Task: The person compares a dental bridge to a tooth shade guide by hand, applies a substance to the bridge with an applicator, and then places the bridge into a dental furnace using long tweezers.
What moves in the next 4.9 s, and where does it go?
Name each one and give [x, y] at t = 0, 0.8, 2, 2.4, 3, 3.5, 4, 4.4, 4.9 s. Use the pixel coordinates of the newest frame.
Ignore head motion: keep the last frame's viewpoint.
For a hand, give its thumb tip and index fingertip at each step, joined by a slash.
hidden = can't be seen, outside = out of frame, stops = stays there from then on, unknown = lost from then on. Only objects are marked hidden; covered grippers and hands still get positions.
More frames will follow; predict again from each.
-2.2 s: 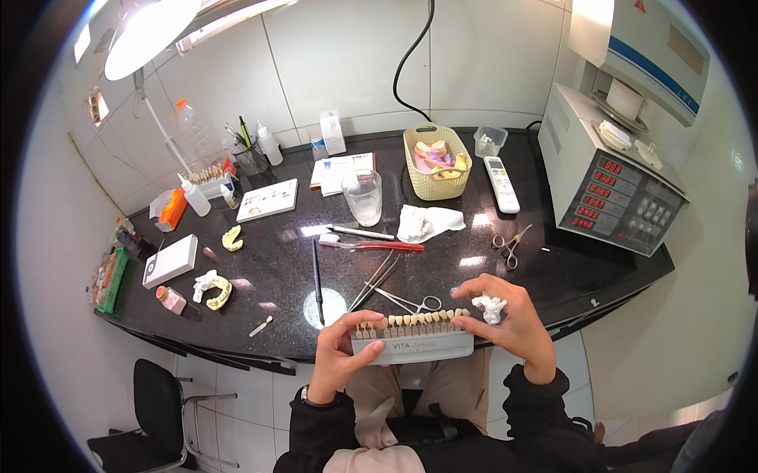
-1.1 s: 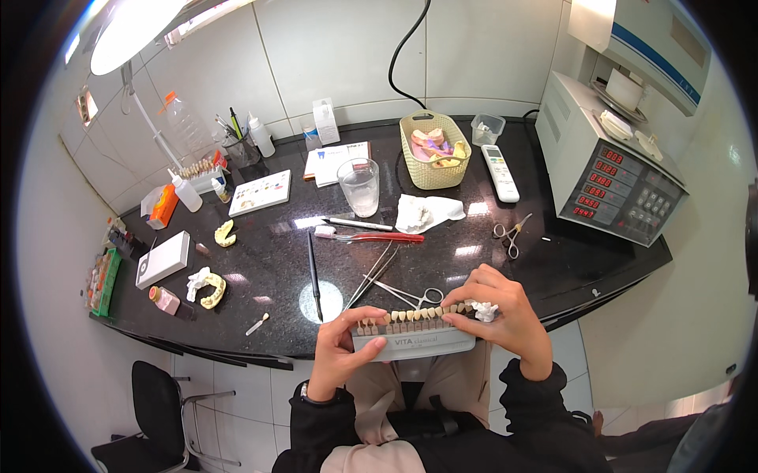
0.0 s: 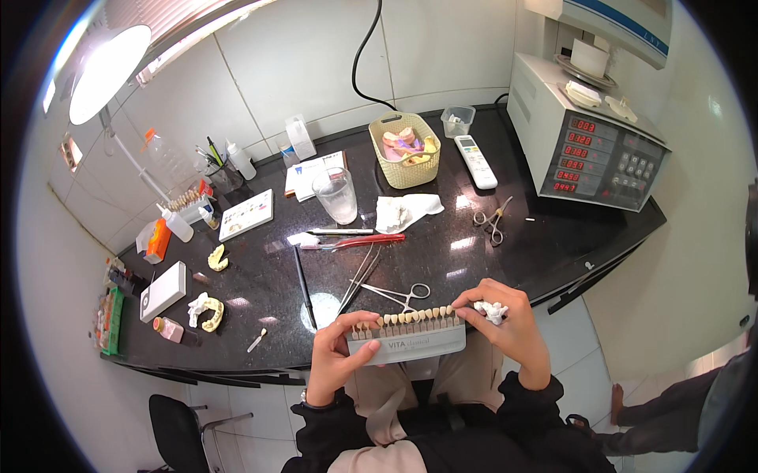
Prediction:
VITA tooth shade guide: [406, 338] [406, 340] [463, 359] [488, 362] [511, 375] [499, 380] [498, 381] [492, 383] [470, 384]
small crumpled white tissue: [491, 311] [491, 315] [543, 355] [563, 353] [560, 397] [547, 397] [543, 397] [537, 394] [519, 390]
left hand: [378, 343]/[374, 316] [376, 344]/[372, 315] [429, 354]/[434, 325] [456, 358]/[462, 329] [502, 369]/[510, 339] [506, 372]/[513, 355] [510, 370]/[515, 357] [504, 372]/[509, 359] [479, 373]/[482, 359]
right hand: [461, 315]/[461, 302] [456, 322]/[457, 305] [508, 353]/[511, 334] [536, 361]/[549, 328] [535, 388]/[532, 373] [520, 389]/[518, 382] [516, 389]/[513, 382] [509, 387]/[505, 382] [487, 387]/[487, 383]

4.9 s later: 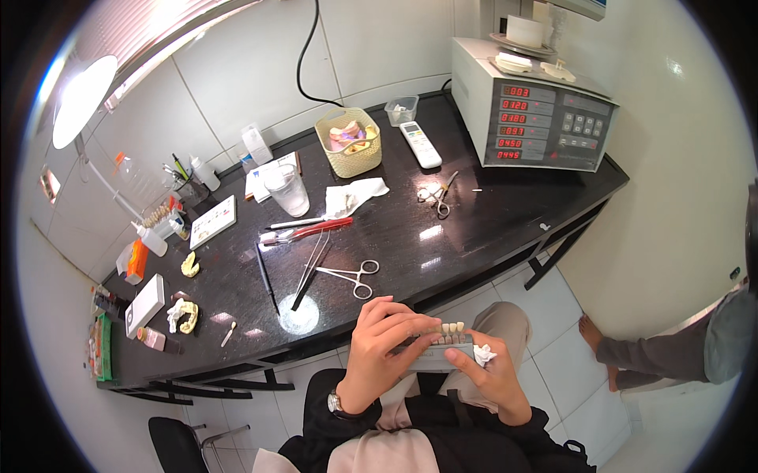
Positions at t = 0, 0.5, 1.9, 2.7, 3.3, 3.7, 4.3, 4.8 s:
VITA tooth shade guide: [429, 352] [410, 349] [344, 339] [345, 319] [371, 294] [376, 261] [317, 271] [221, 380]
small crumpled white tissue: [483, 355] [478, 344] [409, 314] [412, 295] [436, 278] [438, 257] [383, 268] [244, 318]
left hand: [436, 339]/[434, 324] [399, 341]/[394, 322] [321, 334]/[311, 321] [313, 320]/[302, 303] [279, 311]/[265, 292] [241, 331]/[236, 327] [243, 333]/[247, 316] [213, 390]/[221, 380]
right hand: [448, 354]/[450, 351] [440, 346]/[434, 338] [375, 321]/[373, 320] [380, 298]/[379, 299] [406, 271]/[405, 271] [412, 249]/[409, 250] [356, 261]/[353, 263] [240, 322]/[241, 310]

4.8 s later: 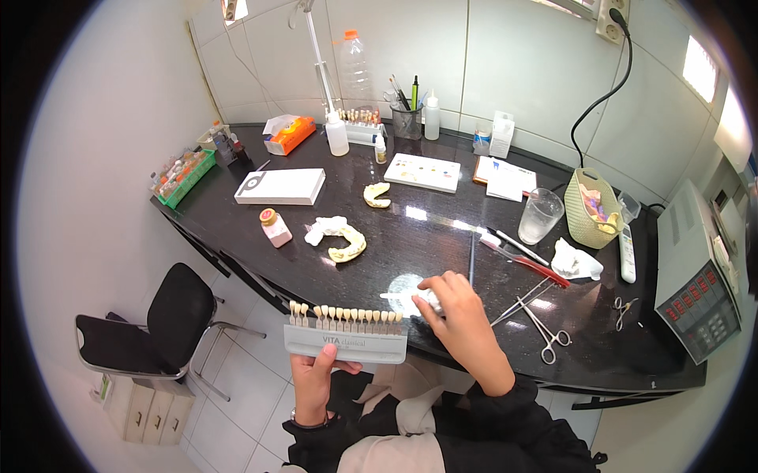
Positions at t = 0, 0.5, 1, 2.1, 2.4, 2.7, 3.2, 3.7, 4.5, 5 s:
VITA tooth shade guide: [346, 336] [365, 345] [420, 361] [497, 381] [503, 381] [505, 383] [506, 382] [520, 386] [558, 393] [584, 397]
small crumpled white tissue: [428, 299] [427, 294] [497, 326] [542, 366] [572, 366] [568, 367] [573, 359] [584, 376] [625, 422] [604, 452]
single tooth shade tab: [396, 296] [403, 289] [448, 324] [521, 355] [517, 353] [531, 355] [533, 355] [551, 360] hidden hidden
left hand: [331, 343]/[341, 333] [352, 350]/[358, 344] [410, 364]/[415, 362] [491, 390]/[491, 389] [497, 389]/[499, 385] [500, 389]/[502, 384] [500, 387]/[501, 386] [516, 390]/[515, 387] [553, 395]/[551, 393] [578, 398]/[570, 397]
right hand: [421, 300]/[430, 290] [421, 295]/[430, 289] [469, 322]/[461, 314] [528, 359]/[522, 343] [553, 354]/[547, 343] [542, 358]/[542, 349] [544, 357]/[544, 348] [565, 366]/[564, 356] [626, 400]/[622, 384] [612, 432]/[598, 418]

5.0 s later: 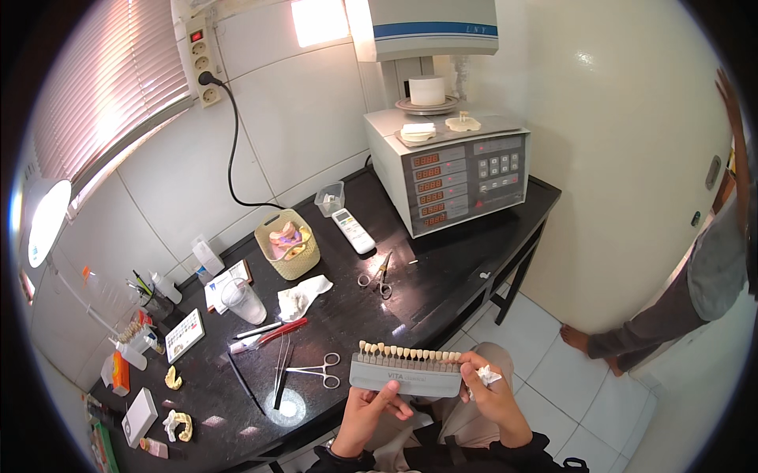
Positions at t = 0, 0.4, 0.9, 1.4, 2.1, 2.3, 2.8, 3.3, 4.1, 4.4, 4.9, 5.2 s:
VITA tooth shade guide: [405, 371] [436, 364] [486, 379] [475, 396] [427, 391] [408, 333] [364, 334] stops
small crumpled white tissue: [488, 375] [503, 387] [549, 401] [543, 409] [499, 397] [474, 330] [418, 319] [430, 289] [406, 263] stops
long metal tweezers: [282, 372] [282, 372] [282, 372] [282, 372] [282, 372] [282, 372] [276, 378] [274, 371] [436, 251] [535, 211] [508, 178] [507, 170]
left hand: [394, 380]/[400, 378] [423, 374]/[429, 370] [457, 371]/[454, 341] [436, 378]/[436, 365] [377, 383]/[374, 369] [331, 410]/[330, 395] [285, 401]/[273, 393] [277, 394]/[268, 397] [452, 276]/[446, 287] [556, 226]/[550, 232] [513, 184]/[517, 192] [505, 171]/[504, 181]
right hand: [464, 364]/[447, 364] [479, 380]/[464, 377] [528, 387]/[512, 390] [520, 397]/[498, 396] [478, 383]/[459, 384] [450, 324]/[445, 326] [398, 326]/[413, 317] [423, 300]/[431, 291] [505, 286]/[487, 297] [568, 242]/[544, 256] [530, 193]/[522, 211] [519, 175]/[510, 196]

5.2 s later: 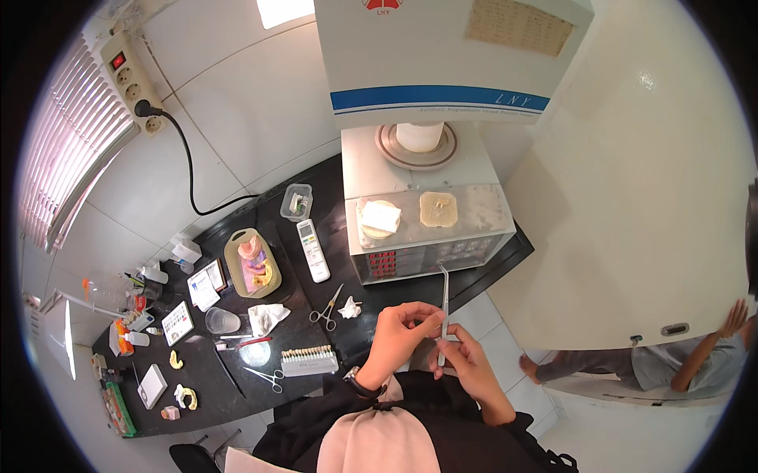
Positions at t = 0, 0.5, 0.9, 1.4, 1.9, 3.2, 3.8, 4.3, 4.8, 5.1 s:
long metal tweezers: [445, 311] [455, 279] [448, 273] stops
left hand: [441, 316]/[441, 313] [413, 314]/[417, 315] [406, 317]/[412, 319] [407, 315]/[414, 317] [420, 312]/[422, 309] [448, 266]/[455, 283] [448, 263]/[456, 276] [449, 267]/[458, 278] unknown
right hand: [445, 337]/[433, 339] [460, 283]/[447, 299] [453, 279]/[440, 294] [450, 275]/[437, 289] [449, 275]/[439, 290] [447, 277]/[436, 292] [447, 275]/[436, 290] [449, 278]/[438, 292] stops

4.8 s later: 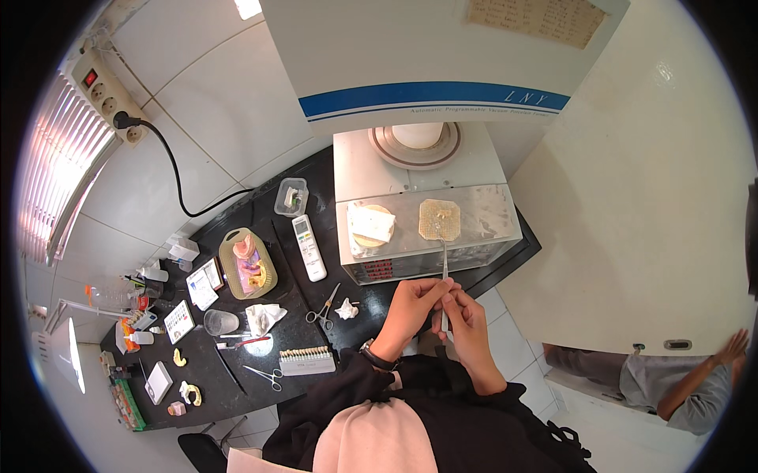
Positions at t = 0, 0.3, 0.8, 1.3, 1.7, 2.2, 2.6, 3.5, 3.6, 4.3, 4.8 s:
long metal tweezers: [445, 279] [446, 279] [457, 250] [458, 196] [457, 174] [454, 156] [453, 150] stops
beige honeycomb firing tray with dental bridge: [439, 220] [440, 218] [443, 181] [435, 136] [434, 125] [433, 117] [430, 117] stops
right hand: [447, 294]/[437, 307] [448, 294]/[437, 307] [462, 265]/[449, 282] [467, 210]/[454, 229] [468, 185]/[456, 204] [467, 163]/[457, 184] [466, 156]/[456, 177] stops

